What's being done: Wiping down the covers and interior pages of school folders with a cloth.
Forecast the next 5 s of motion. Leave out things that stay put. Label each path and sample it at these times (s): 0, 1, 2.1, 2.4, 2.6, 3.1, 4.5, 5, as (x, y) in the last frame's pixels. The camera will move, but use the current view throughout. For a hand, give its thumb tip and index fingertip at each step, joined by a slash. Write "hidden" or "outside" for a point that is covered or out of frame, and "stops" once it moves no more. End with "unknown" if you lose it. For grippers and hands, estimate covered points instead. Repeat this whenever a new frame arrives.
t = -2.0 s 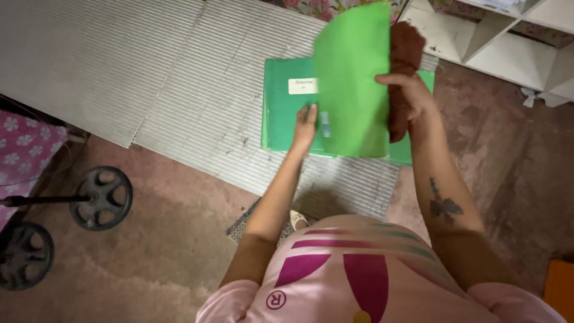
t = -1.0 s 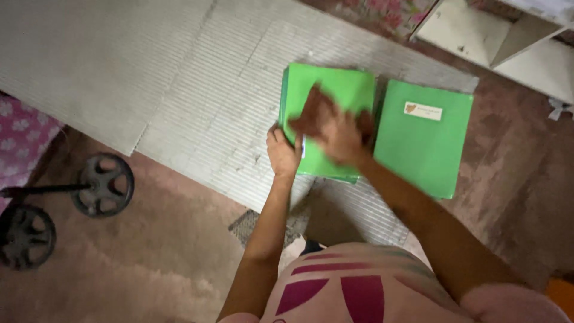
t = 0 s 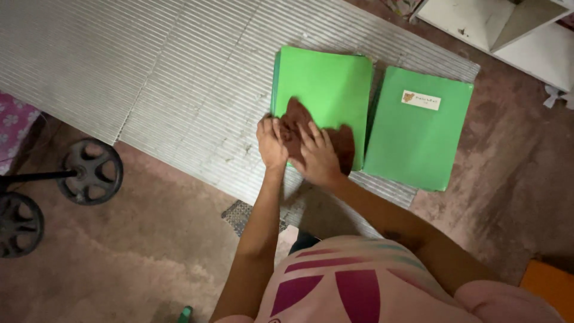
brown cloth: (309, 135) (344, 63) (345, 111) (339, 87) (311, 133) (352, 122) (342, 81) (310, 117)
light green folder labeled Grammar #15: (323, 108) (319, 109) (325, 119) (321, 120) (322, 114) (342, 111) (321, 107) (316, 104)
left hand: (281, 120)/(278, 116) (284, 121)/(276, 117) (289, 127)/(278, 126) (285, 130)/(274, 127) (284, 131)/(272, 124) (333, 151)/(323, 127) (287, 118)/(273, 111) (282, 124)/(273, 105)
right hand: (292, 154)/(304, 130) (319, 69)/(338, 63) (327, 132)/(335, 111) (318, 99)/(331, 87) (296, 158)/(302, 138) (351, 115)/(347, 117) (316, 102)/(324, 81) (294, 141)/(295, 117)

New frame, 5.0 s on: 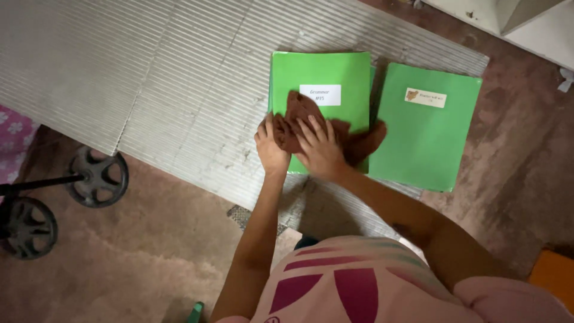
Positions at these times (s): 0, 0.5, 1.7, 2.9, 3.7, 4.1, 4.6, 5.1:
brown cloth: (314, 126) (301, 83) (374, 126) (443, 153) (316, 155) (368, 90) (349, 93) (328, 149)
light green folder labeled Grammar #15: (320, 111) (332, 118) (319, 119) (407, 140) (440, 152) stops
dark green folder labeled Grammar #1: (277, 100) (277, 100) (277, 100) (277, 100) (334, 124) (331, 126) (327, 138) (333, 134)
left hand: (285, 132)/(276, 113) (291, 126)/(279, 113) (288, 130)/(273, 119) (368, 148)/(366, 124) (294, 149)/(283, 127) (291, 143)/(283, 126) (291, 152)/(281, 136) (298, 151)/(283, 134)
right hand: (297, 150)/(298, 125) (279, 95)/(286, 70) (353, 129)/(374, 108) (444, 166)/(458, 145) (307, 167)/(311, 149) (337, 96)/(356, 73) (327, 93)/(341, 81) (310, 168)/(318, 144)

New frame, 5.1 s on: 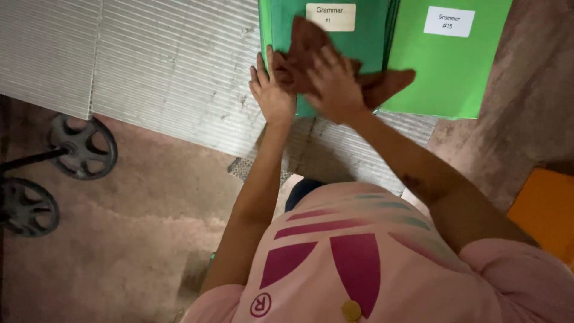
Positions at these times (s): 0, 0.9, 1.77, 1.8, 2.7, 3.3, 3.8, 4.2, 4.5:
brown cloth: (323, 65) (398, 53) outside outside (338, 67) (428, 30) (301, 60) outside outside
dark green folder labeled Grammar #1: (327, 45) (331, 40) (344, 34) (343, 38) (340, 21) (324, 19) (287, 13) outside outside
left hand: (289, 72)/(271, 51) (291, 44)/(275, 25) (297, 56)/(288, 34) (298, 58)/(289, 35) (303, 71)/(292, 29) (303, 66)/(305, 49) (257, 50)/(253, 51) (252, 45)/(248, 47) (257, 50)/(249, 45)
right hand: (305, 89)/(311, 62) (349, 23)/outside outside (327, 5)/outside (320, 89)/(327, 64) (456, 14)/(430, 19) (279, 81)/(281, 56) outside outside

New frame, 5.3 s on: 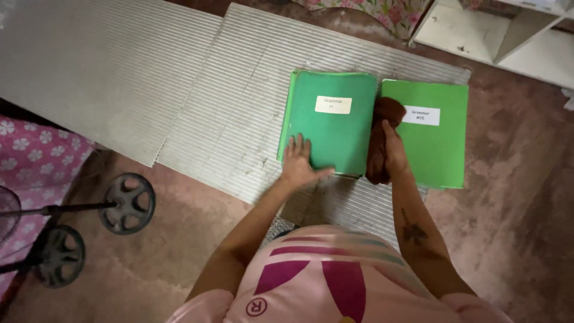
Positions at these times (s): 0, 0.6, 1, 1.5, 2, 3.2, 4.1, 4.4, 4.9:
brown cloth: (383, 136) (396, 160) (361, 113) (370, 129) (333, 148) (321, 141) (333, 149) (371, 125) (474, 137)
dark green folder labeled Grammar #1: (331, 122) (344, 144) (358, 109) (318, 125) (346, 119) (333, 126) (319, 114) (354, 92) (413, 127)
left hand: (331, 171)/(306, 139) (315, 158)/(303, 151) (324, 120)/(331, 116) (302, 124)/(295, 117) (315, 124)/(302, 114) (309, 138)/(294, 122) (296, 122)/(290, 117) (359, 138)/(355, 128) (374, 139)/(361, 128)
right hand: (384, 120)/(382, 124) (378, 157)/(390, 148) (348, 143)/(364, 135) (354, 129)/(370, 115) (331, 160)/(328, 134) (312, 155)/(316, 132) (328, 143)/(338, 140) (355, 114)/(364, 116) (447, 127)/(468, 129)

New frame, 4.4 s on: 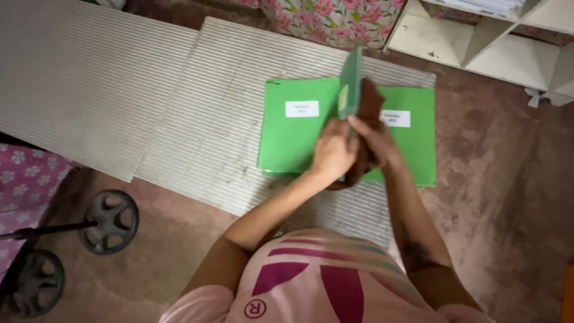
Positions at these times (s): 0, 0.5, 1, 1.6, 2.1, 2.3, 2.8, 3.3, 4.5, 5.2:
brown cloth: (366, 126) (457, 138) (451, 139) (487, 106) (330, 148) (338, 132) (303, 124) (326, 160) (399, 114) (345, 104)
dark green folder labeled Grammar #1: (351, 94) (400, 130) (409, 124) (422, 137) stops
light green folder labeled Grammar #20: (299, 126) (299, 126) (299, 126) (299, 126) (342, 134) (344, 143) (340, 140) (335, 138) (331, 126) (297, 125)
left hand: (355, 139)/(350, 130) (365, 142)/(352, 132) (372, 144)/(362, 130) (327, 141)/(313, 130) (310, 152)/(295, 139) (309, 158)/(298, 142) (305, 159)/(293, 143) (304, 164)/(296, 141) (298, 164)/(299, 145) (283, 160)/(282, 156)
right hand: (352, 115)/(358, 118) (433, 129)/(451, 130) (441, 134)/(451, 129) (519, 87)/(504, 101) (328, 165)/(328, 150) (333, 144)/(331, 126) (299, 136)/(296, 119) (314, 169)/(320, 157) (414, 102)/(404, 104) (325, 111)/(336, 102)

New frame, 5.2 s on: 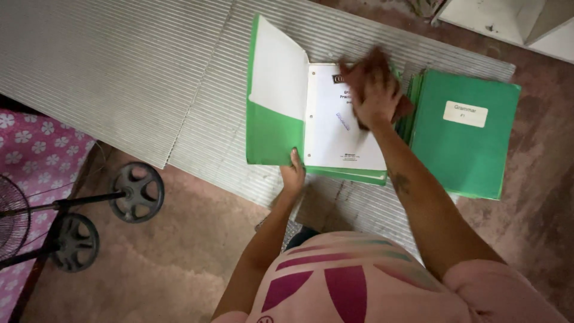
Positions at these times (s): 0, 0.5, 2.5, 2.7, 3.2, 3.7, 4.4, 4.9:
brown cloth: (372, 85) (363, 93) (309, 102) (373, 83) (315, 129) (429, 103) (369, 138) (387, 72)
light green folder labeled Grammar #20: (314, 112) (332, 113) (340, 124) (341, 124) (329, 126) (356, 114) (373, 112) (375, 115)
left hand: (298, 153)/(297, 147) (305, 156)/(300, 138) (304, 146)/(293, 137) (306, 147)/(296, 138) (305, 159)/(294, 144) (342, 150)/(320, 138) (331, 135)/(321, 127) (329, 136)/(321, 123)
right hand: (347, 94)/(361, 82) (347, 101)/(352, 89) (298, 124)/(301, 104) (348, 95)/(359, 79) (299, 134)/(311, 121) (392, 130)/(404, 105) (345, 146)/(351, 135) (364, 71)/(373, 53)

